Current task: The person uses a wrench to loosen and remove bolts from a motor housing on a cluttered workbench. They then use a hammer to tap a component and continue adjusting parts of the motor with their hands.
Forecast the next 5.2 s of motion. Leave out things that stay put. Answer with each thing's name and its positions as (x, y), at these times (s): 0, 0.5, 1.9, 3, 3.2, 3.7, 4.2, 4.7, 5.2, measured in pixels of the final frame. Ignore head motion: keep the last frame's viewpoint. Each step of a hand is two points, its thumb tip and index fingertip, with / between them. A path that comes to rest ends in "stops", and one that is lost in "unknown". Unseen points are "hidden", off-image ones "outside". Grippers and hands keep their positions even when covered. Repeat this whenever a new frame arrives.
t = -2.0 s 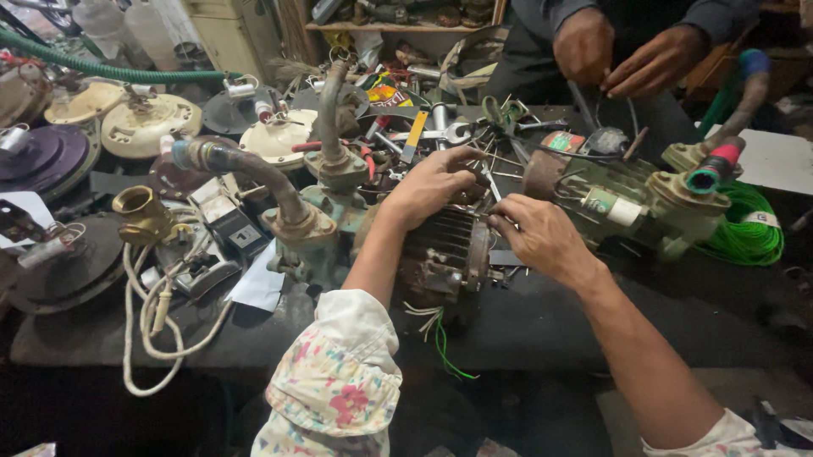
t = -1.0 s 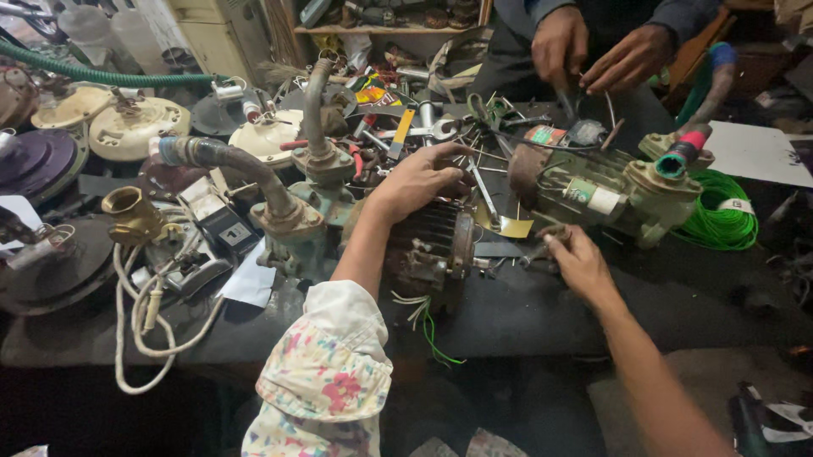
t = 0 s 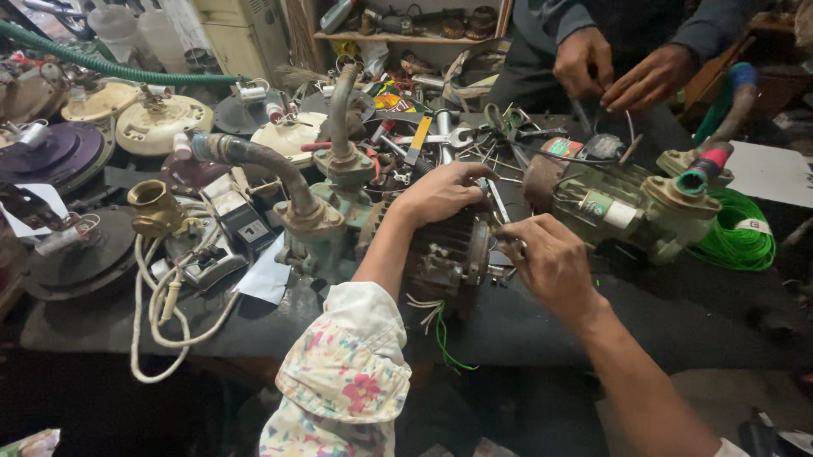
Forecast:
small silver open-ended wrench: (511, 242) (513, 188) (546, 216) (534, 226) (516, 234) (517, 188) (517, 235) (517, 194) (529, 232)
right hand: (497, 241)/(505, 229) (527, 165)/(516, 177) (543, 211)/(536, 213) (528, 223)/(526, 220) (506, 232)/(509, 226) (520, 175)/(510, 190) (509, 234)/(510, 226) (521, 183)/(511, 194) (519, 228)/(520, 222)

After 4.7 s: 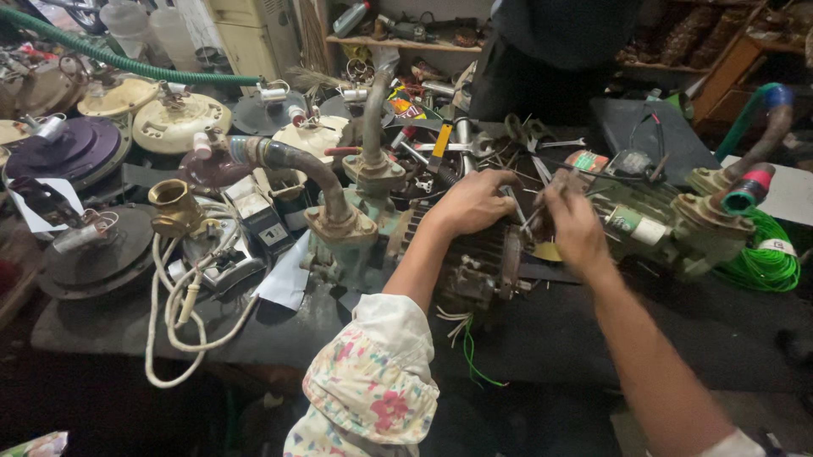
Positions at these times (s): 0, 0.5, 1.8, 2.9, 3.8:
small silver open-ended wrench: (544, 204) (561, 244) (550, 248) (536, 249) (557, 238)
right hand: (549, 194)/(538, 205) (552, 240)/(551, 233) (541, 243)/(542, 233) (529, 245)/(532, 231) (549, 235)/(546, 228)

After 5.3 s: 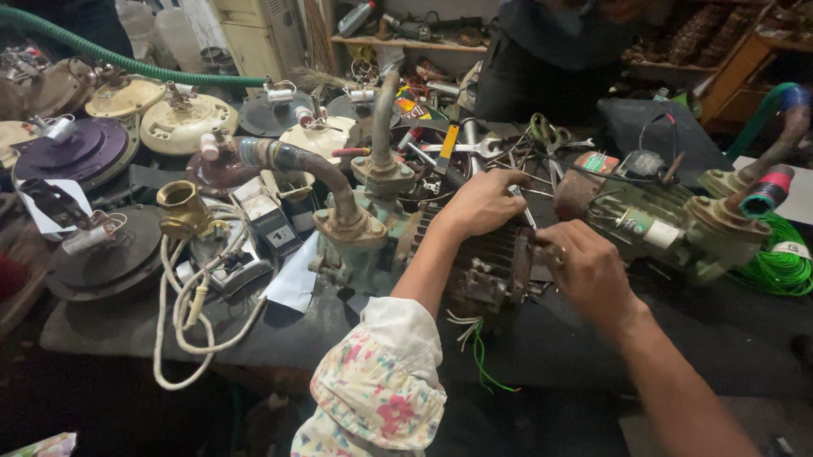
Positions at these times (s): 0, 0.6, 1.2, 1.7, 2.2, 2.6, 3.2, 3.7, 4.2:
small silver open-ended wrench: (546, 249) (546, 207) (544, 192) (541, 220) (561, 219) (549, 206) (543, 205) (569, 205) (547, 208)
right hand: (537, 248)/(540, 235) (545, 191)/(540, 208) (545, 174)/(545, 184) (549, 194)/(547, 198) (555, 214)/(563, 209) (544, 208)/(549, 196) (545, 190)/(540, 195) (562, 199)/(572, 194) (543, 213)/(547, 200)

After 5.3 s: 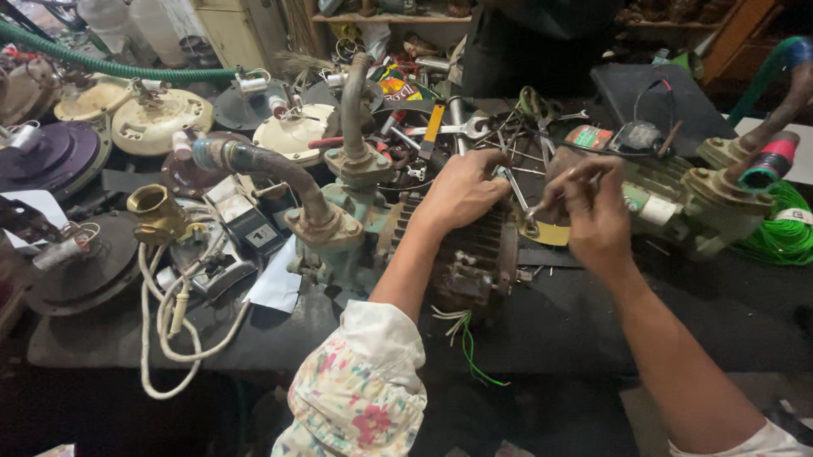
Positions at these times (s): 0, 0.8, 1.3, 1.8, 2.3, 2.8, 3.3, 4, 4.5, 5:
small silver open-ended wrench: (564, 192) (538, 190) (575, 192) (584, 279) stops
left hand: (504, 180)/(507, 162) (503, 180)/(508, 162) (501, 181)/(504, 161) (527, 273)/(500, 189) (528, 251)/(494, 169) (479, 162)/(451, 143) (556, 144)/(530, 115) (485, 104)/(458, 87) (414, 117)/(395, 112) (396, 117)/(384, 117)
right hand: (569, 180)/(575, 175) (536, 186)/(544, 178) (576, 192)/(577, 183) (602, 302)/(602, 286) (671, 333)/(670, 322) (658, 330)/(651, 315) (653, 320)/(655, 307) (509, 336)/(503, 248) outside/(469, 363) (496, 420)/(489, 383)

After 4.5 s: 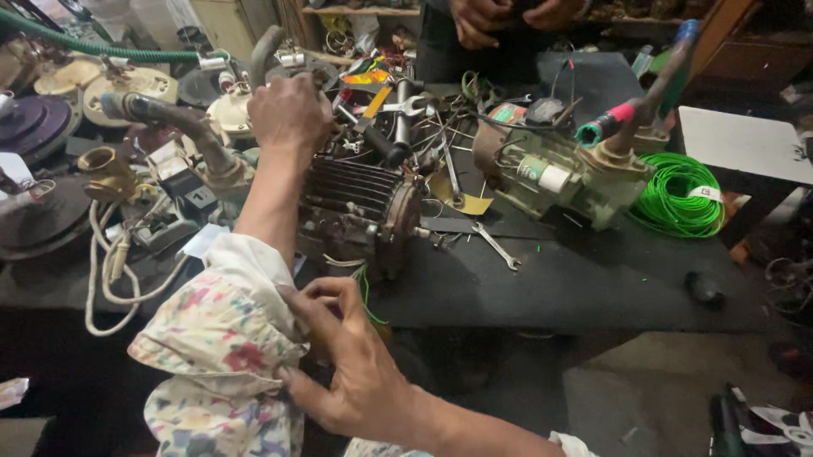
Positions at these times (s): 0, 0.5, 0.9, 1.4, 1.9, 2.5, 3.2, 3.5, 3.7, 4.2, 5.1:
left hand: (318, 95)/(303, 92) (306, 96)/(298, 97) (308, 98)/(307, 100) (293, 78)/(284, 70) (251, 35)/(273, 46) (188, 5)/(212, 9) (376, 277)/(308, 225) (358, 291)/(313, 236) (349, 290)/(328, 243) (352, 304)/(309, 266) (315, 375)/(308, 360)
right hand: (282, 381)/(287, 288) (329, 345)/(306, 306) (293, 342)/(286, 299) (291, 395)/(281, 340) (301, 412)/(280, 347) (354, 396)/(345, 361) (435, 256)/(437, 240) (447, 253)/(449, 243) (437, 276)/(440, 265) (411, 282)/(419, 271) (403, 281)/(411, 275)

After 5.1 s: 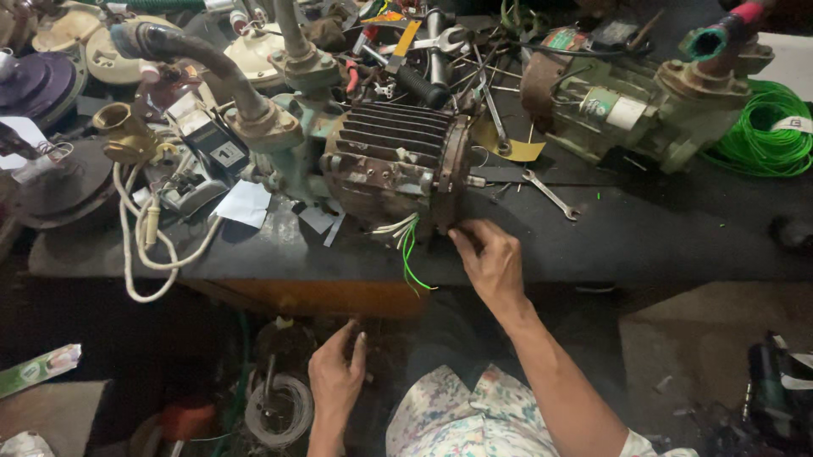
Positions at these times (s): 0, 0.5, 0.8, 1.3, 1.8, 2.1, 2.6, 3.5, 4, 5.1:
small silver open-ended wrench: (551, 196) (551, 196) (551, 196) (551, 196) (551, 196) (551, 196) (551, 196) (549, 191) (517, 231) (508, 261)
left hand: (362, 333)/(351, 318) (359, 344)/(354, 331) (359, 345)/(352, 335) (364, 342)/(353, 332) (357, 334)/(348, 325) (355, 333)/(349, 318) (372, 294)/(353, 259) (457, 230)/(393, 187) (451, 225)/(396, 183) (454, 242)/(406, 188)
right hand: (454, 232)/(462, 226) (455, 233)/(467, 235) (456, 233)/(461, 236) (454, 231)/(462, 235) (453, 234)/(461, 227) (455, 236)/(461, 233) (458, 236)/(465, 246) (556, 197)/(552, 183) (525, 229)/(521, 218) (501, 261)/(499, 253)

